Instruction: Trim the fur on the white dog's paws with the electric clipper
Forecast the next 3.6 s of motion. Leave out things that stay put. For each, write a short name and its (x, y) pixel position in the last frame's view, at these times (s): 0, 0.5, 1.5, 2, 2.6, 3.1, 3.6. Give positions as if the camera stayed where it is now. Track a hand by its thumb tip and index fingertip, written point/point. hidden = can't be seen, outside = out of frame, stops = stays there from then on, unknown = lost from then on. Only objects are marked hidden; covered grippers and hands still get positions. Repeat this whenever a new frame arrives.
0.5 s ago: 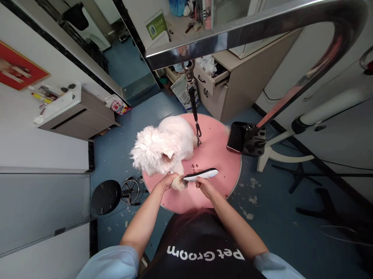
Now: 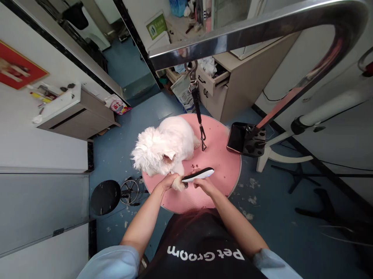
right hand: (194, 183)/(192, 176) (193, 177)/(193, 173) (194, 181)/(193, 172) (190, 178)/(190, 176) (194, 173)/(196, 172) (191, 175)/(192, 177) (197, 173)/(196, 175)

